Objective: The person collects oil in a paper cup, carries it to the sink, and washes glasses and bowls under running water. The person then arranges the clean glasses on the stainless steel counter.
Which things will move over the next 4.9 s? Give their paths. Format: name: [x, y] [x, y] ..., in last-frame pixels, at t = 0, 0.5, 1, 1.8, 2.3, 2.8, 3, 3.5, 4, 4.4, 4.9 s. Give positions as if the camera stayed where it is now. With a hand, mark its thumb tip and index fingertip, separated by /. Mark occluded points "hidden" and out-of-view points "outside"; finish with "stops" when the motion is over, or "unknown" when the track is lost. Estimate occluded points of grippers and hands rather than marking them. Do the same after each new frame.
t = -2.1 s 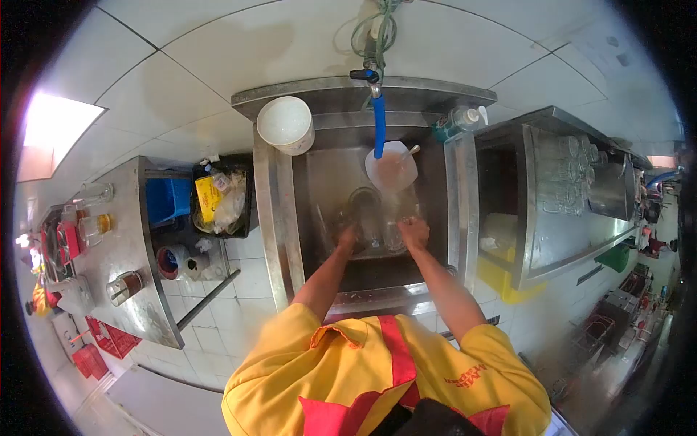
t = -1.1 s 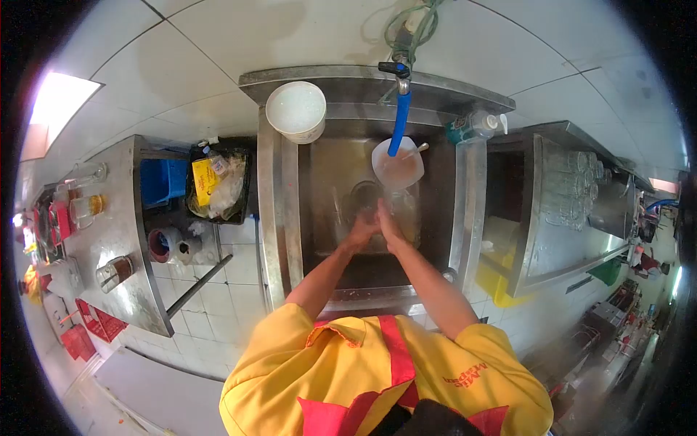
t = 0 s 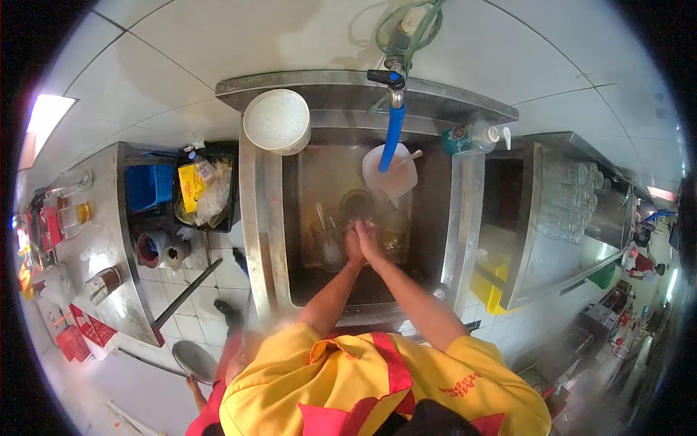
bunch of clear glass mugs: [362, 234] [357, 229] [364, 224] [344, 230] [364, 249] [357, 245] [354, 235] [356, 227] [343, 210] [345, 221] [369, 244]
left hand: [365, 233]/[362, 219] [370, 228]/[368, 225] [371, 229]/[366, 226] [353, 224]/[350, 223] [369, 240]/[367, 235] [365, 239]/[366, 239] [362, 232]/[362, 234] [363, 230]/[362, 231] [348, 212]/[349, 215] [347, 219]/[349, 221] [369, 239]/[368, 233]
right hand: [356, 221]/[363, 218] [357, 249]/[360, 235] [392, 224]/[382, 215] [368, 234]/[373, 231] [387, 255]/[398, 258] [352, 116]/[360, 81] [347, 105]/[354, 81] [350, 98]/[383, 115] [351, 91]/[382, 110] [349, 90]/[378, 109] [349, 89]/[377, 106]

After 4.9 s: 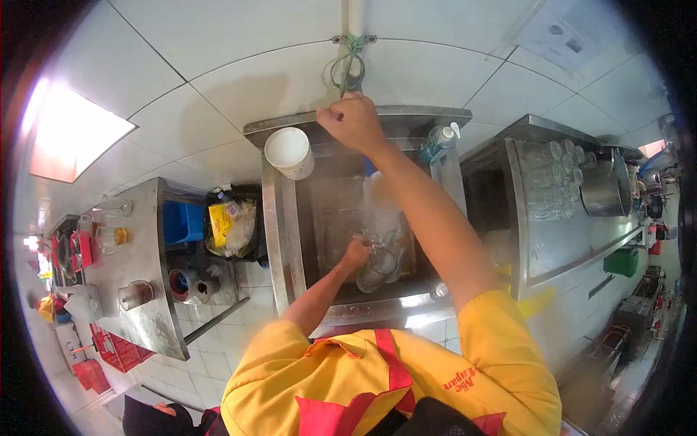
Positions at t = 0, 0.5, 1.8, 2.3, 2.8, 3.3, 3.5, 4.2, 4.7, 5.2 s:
bunch of clear glass mugs: [374, 251] [382, 248] [369, 267] [370, 268] [370, 263] [377, 264] [372, 264] [365, 266] [369, 261] [383, 274]
soapy sponge: hidden hidden hidden hidden hidden hidden hidden [355, 191] [370, 217] [372, 226]
left hand: [372, 246]/[371, 242] [385, 241]/[393, 244] [372, 254]/[376, 255] [373, 255]/[377, 255] [369, 252]/[373, 253] [377, 255]/[378, 255] [372, 256]/[373, 255] [375, 261]/[371, 265] [381, 267]/[380, 259] [394, 280]/[394, 273]
right hand: [320, 113]/[339, 121] [319, 114]/[337, 121] [291, 156]/[294, 150] [294, 152]/[300, 145] [296, 150]/[299, 142] [298, 152]/[305, 144] [308, 154]/[311, 145] [318, 204]/[318, 193] [362, 212]/[363, 219] [391, 212]/[378, 226]

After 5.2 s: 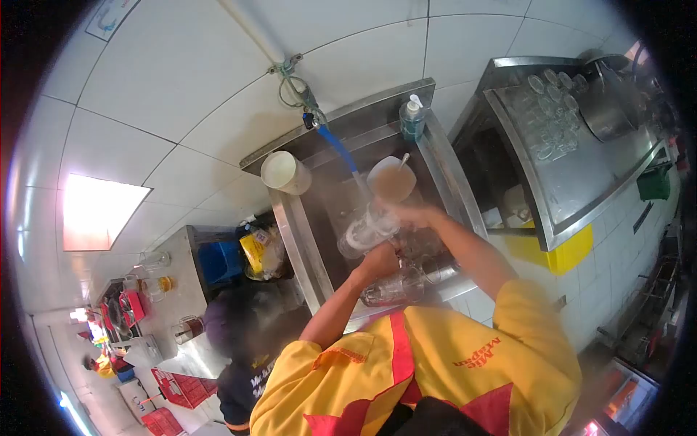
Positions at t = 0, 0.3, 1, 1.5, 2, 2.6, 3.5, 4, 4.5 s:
bunch of clear glass mugs: [392, 256] [385, 252] [369, 248] [367, 243] [367, 239] [390, 255] [364, 255] [356, 263] [332, 252]
soapy sponge: [383, 216] [401, 196] [404, 220] [387, 229] [417, 192] [386, 201] [275, 170] stops
left hand: [404, 260]/[404, 253] [399, 254]/[402, 245] [380, 239]/[380, 234] [377, 232]/[376, 233] [368, 236]/[365, 234] [392, 249]/[392, 247] [367, 261]/[370, 259] [353, 266]/[359, 260] [350, 268]/[349, 263]
right hand: [381, 197]/[379, 213] [389, 182]/[391, 202] [382, 228]/[403, 230] [367, 244]/[386, 236] [403, 190]/[398, 198] [389, 189]/[383, 196] [252, 181]/[254, 165] [378, 212]/[374, 217] [366, 211]/[375, 215]

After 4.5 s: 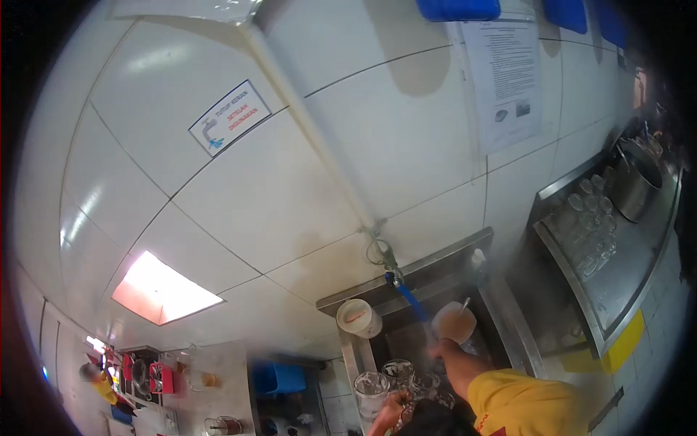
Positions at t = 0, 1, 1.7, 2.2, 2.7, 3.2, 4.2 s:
bunch of clear glass mugs: [399, 390] [452, 374] [454, 367] [454, 370] [451, 365] [448, 369] [437, 375]
left hand: [414, 405]/[413, 400] [456, 364]/[460, 360] [456, 364]/[457, 357] [459, 360]/[463, 360] [455, 364]/[453, 360] [453, 364]/[453, 364] [435, 368]/[437, 374]
right hand: [428, 352]/[436, 356] [505, 312]/[519, 297] stops

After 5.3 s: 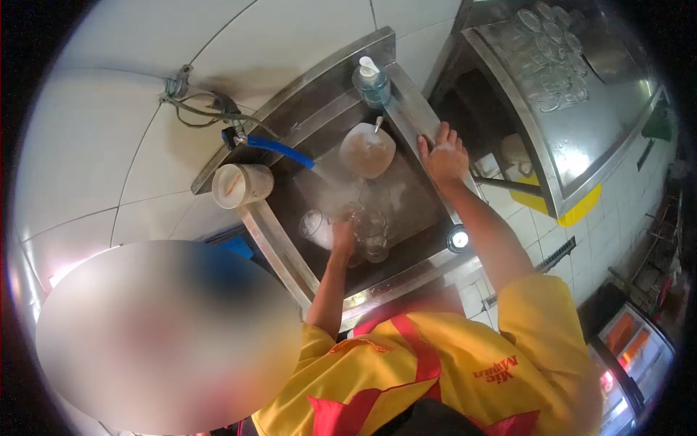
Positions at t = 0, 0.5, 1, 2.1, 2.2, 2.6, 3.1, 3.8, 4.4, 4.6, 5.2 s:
bunch of clear glass mugs: [348, 229] [345, 221] [345, 212] [350, 219] [350, 219] [344, 202] [344, 203] [347, 205] [352, 213] [353, 220] [356, 222]
left hand: [357, 216]/[357, 209] [351, 207]/[355, 204] [332, 204]/[344, 198] [348, 211]/[352, 207] [340, 209]/[346, 204] [338, 186]/[344, 181] [336, 187]/[342, 180] [338, 192]/[344, 185] [345, 197]/[351, 192] [344, 206]/[350, 200] [355, 205]/[362, 202]

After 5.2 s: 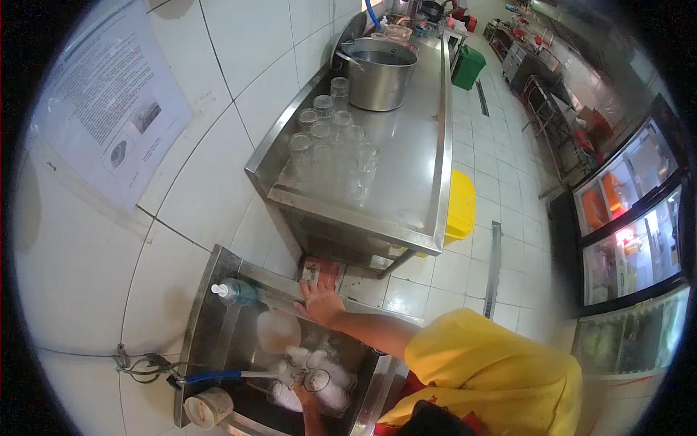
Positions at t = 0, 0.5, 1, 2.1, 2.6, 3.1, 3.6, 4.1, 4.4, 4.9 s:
bunch of clear glass mugs: [310, 385] [314, 381] [311, 385] [297, 382] [310, 390] [315, 391] [325, 378] [322, 378] [322, 379] [316, 384]
left hand: [299, 374]/[303, 369] [296, 376]/[299, 371] [300, 375]/[306, 370] [282, 378]/[284, 372] [301, 386]/[299, 379] [305, 386]/[309, 383] [313, 373]/[316, 370] [312, 377]/[317, 364] [316, 372]/[316, 366] [324, 375]/[322, 370]

